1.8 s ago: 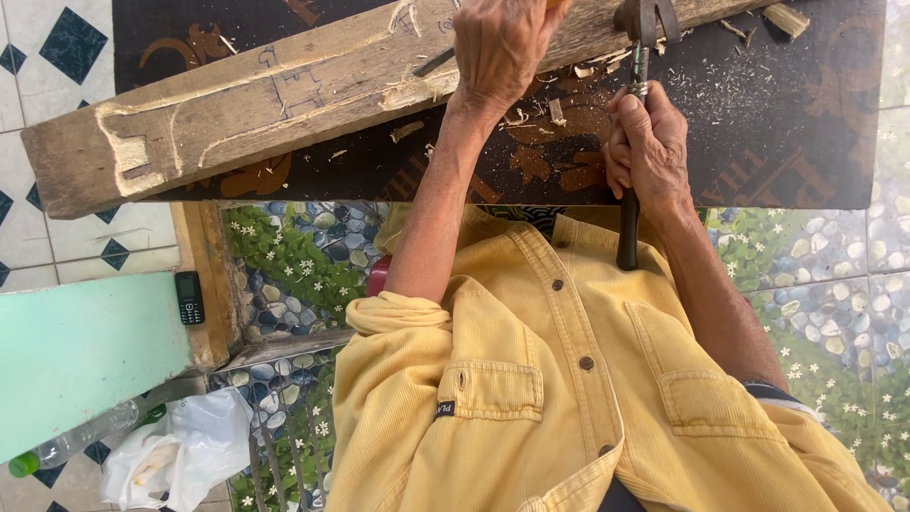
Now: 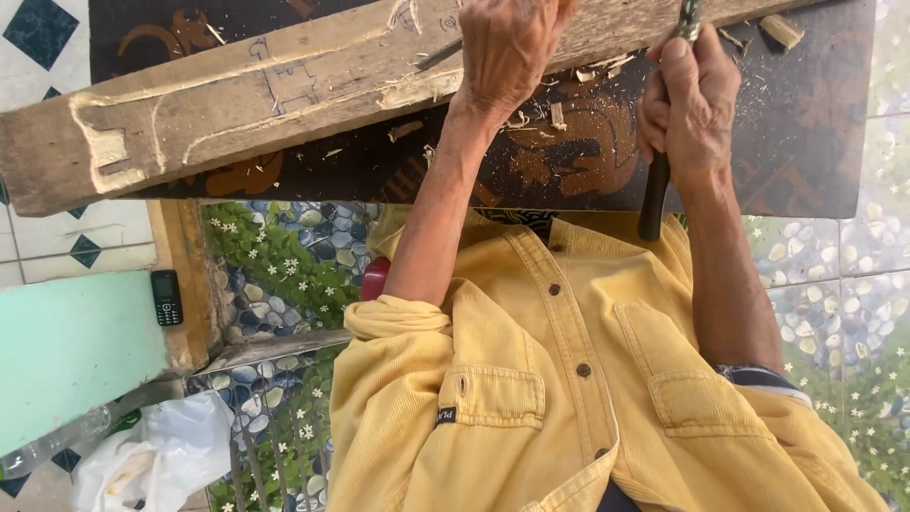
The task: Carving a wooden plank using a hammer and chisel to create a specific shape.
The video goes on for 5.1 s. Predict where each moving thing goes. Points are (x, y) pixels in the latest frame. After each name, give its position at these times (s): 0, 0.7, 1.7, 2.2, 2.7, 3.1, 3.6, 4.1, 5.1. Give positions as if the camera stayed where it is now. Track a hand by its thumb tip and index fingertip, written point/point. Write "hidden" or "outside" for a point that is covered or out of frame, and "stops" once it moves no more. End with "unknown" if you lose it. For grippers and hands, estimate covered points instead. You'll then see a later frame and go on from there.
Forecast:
claw hammer with black grip: (678, 71) (711, 77) (654, 82) (638, 91) (667, 77) (666, 79) (625, 92) (625, 91) (719, 51)
chisel with orange wooden handle: (512, 23) (506, 28) (503, 20) (495, 25) (488, 27) (485, 27) (495, 31) (525, 47) (510, 22)
left hand: outside outside outside outside (549, 3)/outside outside (546, 7)/outside (574, 21)/(567, 11) outside
right hand: (676, 39)/(659, 58) (714, 33)/(686, 46) (649, 60)/(642, 76) (630, 77)/(623, 97) (654, 54)/(642, 71) (651, 50)/(638, 70) (619, 73)/(605, 93) (620, 71)/(605, 89) (730, 11)/(693, 22)

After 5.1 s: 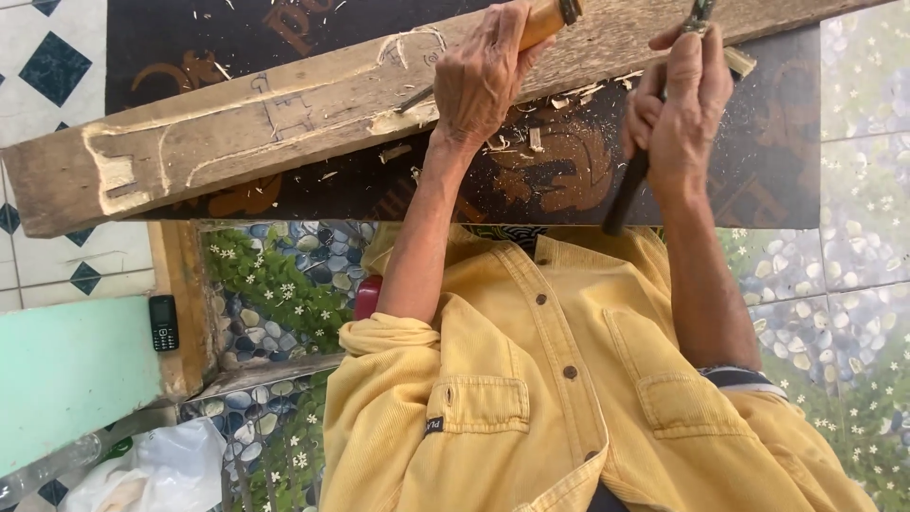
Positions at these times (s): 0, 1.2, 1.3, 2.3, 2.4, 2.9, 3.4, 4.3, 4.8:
claw hammer with black grip: (675, 78) (599, 103) (601, 112) stops
chisel with orange wooden handle: (491, 57) (275, 103) (275, 109) (261, 105) stops
left hand: (546, 36)/(519, 12) (316, 69)/(285, 63) (310, 67)/(283, 62) (303, 65)/(269, 60) stops
right hand: (675, 43)/(647, 53) (589, 105)/(620, 95) (599, 89)/(621, 79) (391, 58)/(402, 62) (391, 70)/(396, 76) (384, 76)/(387, 83) (389, 102)/(394, 93) (393, 87)/(387, 78) (386, 84)/(379, 82)

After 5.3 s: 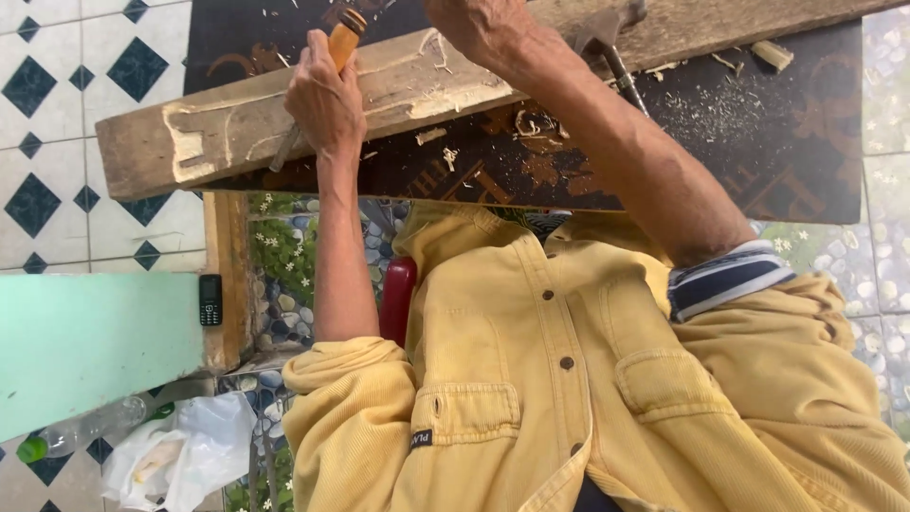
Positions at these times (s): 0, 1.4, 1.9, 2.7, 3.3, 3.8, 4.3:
chisel with orange wooden handle: (316, 91) (316, 87) (313, 85) (314, 85) (318, 90) (317, 86) (494, 54)
left hand: (351, 51)/(327, 45) (353, 55)/(321, 41) (352, 51)/(322, 41) (353, 49)/(323, 47) (351, 51)/(326, 46) (351, 49)/(324, 45) (548, 20)/(533, 8)

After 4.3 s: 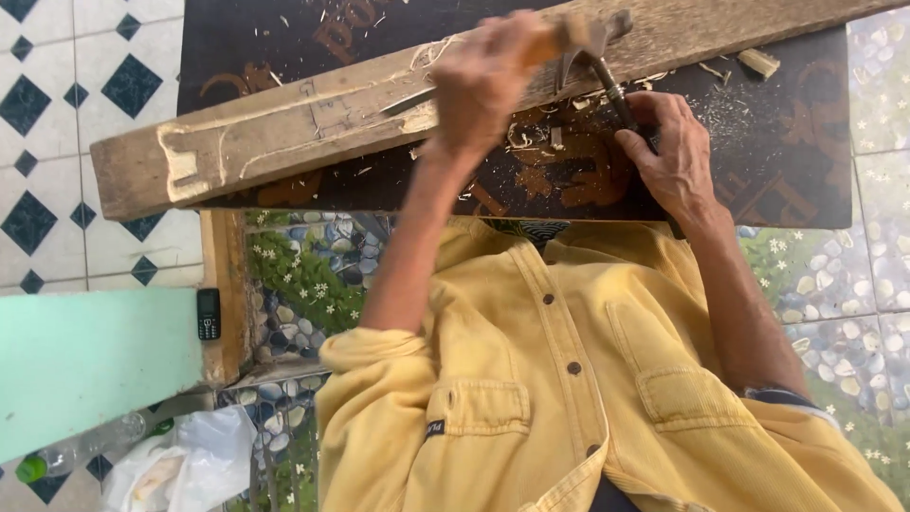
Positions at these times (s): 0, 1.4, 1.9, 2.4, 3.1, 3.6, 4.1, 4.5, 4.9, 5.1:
claw hammer with black grip: (624, 114) (630, 113) (676, 91) (671, 79) (639, 124) (652, 109) (664, 106) (633, 132) stops
chisel with orange wooden handle: (483, 70) (521, 62) (516, 59) (515, 55) (513, 69) (510, 68) (501, 65) (499, 76) (522, 62) (507, 61)
left hand: (536, 36)/(521, 25) (582, 48)/(559, 1) (566, 36)/outside (560, 36)/(549, 22) (567, 56)/(553, 32) (558, 49)/(545, 24) (548, 42)/(536, 16) (539, 59)/(530, 40) (567, 44)/(555, 17) (557, 36)/(537, 0)
right hand: (623, 135)/(632, 105) (612, 137)/(635, 102) (667, 81)/(680, 46) (655, 75)/(664, 28) (632, 116)/(629, 78) (643, 93)/(640, 57) (649, 93)/(648, 57) (620, 117)/(612, 90) stops

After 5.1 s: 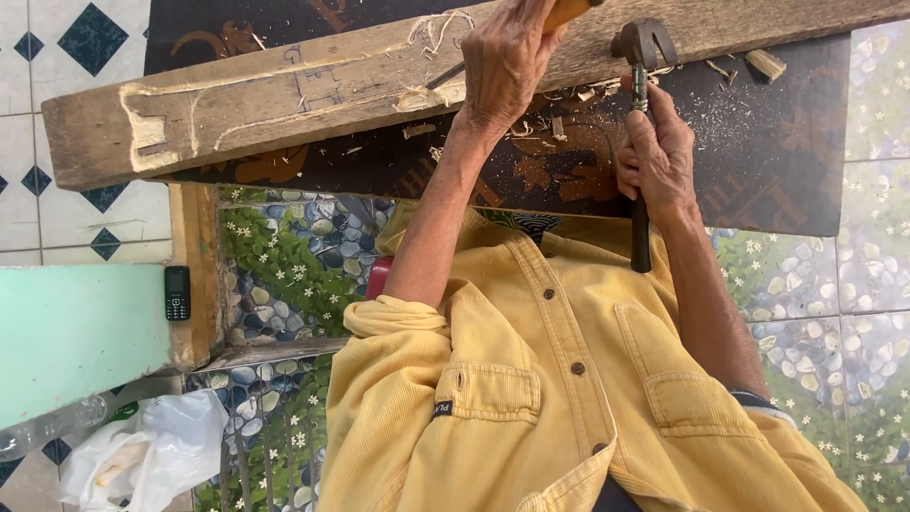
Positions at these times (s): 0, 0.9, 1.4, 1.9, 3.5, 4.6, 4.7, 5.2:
chisel with orange wooden handle: (512, 40) (508, 38) (509, 42) (508, 30) (507, 55) (318, 34) (310, 42) (280, 64)
left hand: (565, 16)/outside (562, 7)/outside (560, 13)/(540, 32) (571, 3)/outside (567, 47)/(555, 18) outside/(346, 15) outside/(346, 15) (331, 33)/(297, 14)
right hand: (633, 111)/(626, 79) (643, 107)/(631, 77) (642, 106)/(629, 78) (647, 102)/(636, 75) (624, 112)/(619, 88) (611, 120)/(616, 95) (609, 118)/(614, 91) (573, 75)/(593, 48)

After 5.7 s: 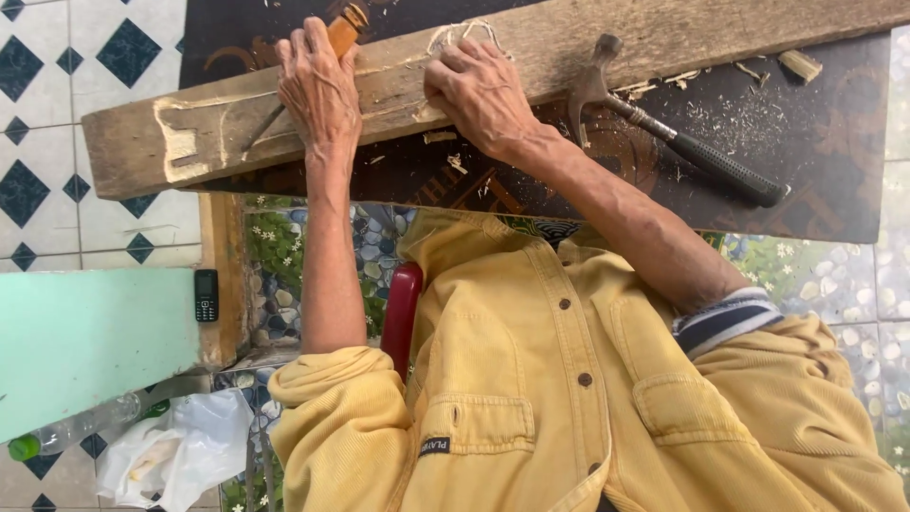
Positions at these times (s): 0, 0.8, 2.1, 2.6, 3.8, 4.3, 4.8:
chisel with orange wooden handle: (306, 81) (307, 86) (306, 81) (306, 78) (548, 69) stops
left hand: (355, 46)/(318, 32) (356, 43)/(312, 18) (355, 42)/(315, 24) (356, 43)/(319, 31) (627, 60)/(588, 31) (618, 67)/(594, 20) (617, 57)/(594, 14)
right hand: (430, 96)/(439, 90) (445, 60)/(463, 62) (496, 115)/(436, 79) (633, 122)/(616, 100) (647, 136)/(663, 120) stops

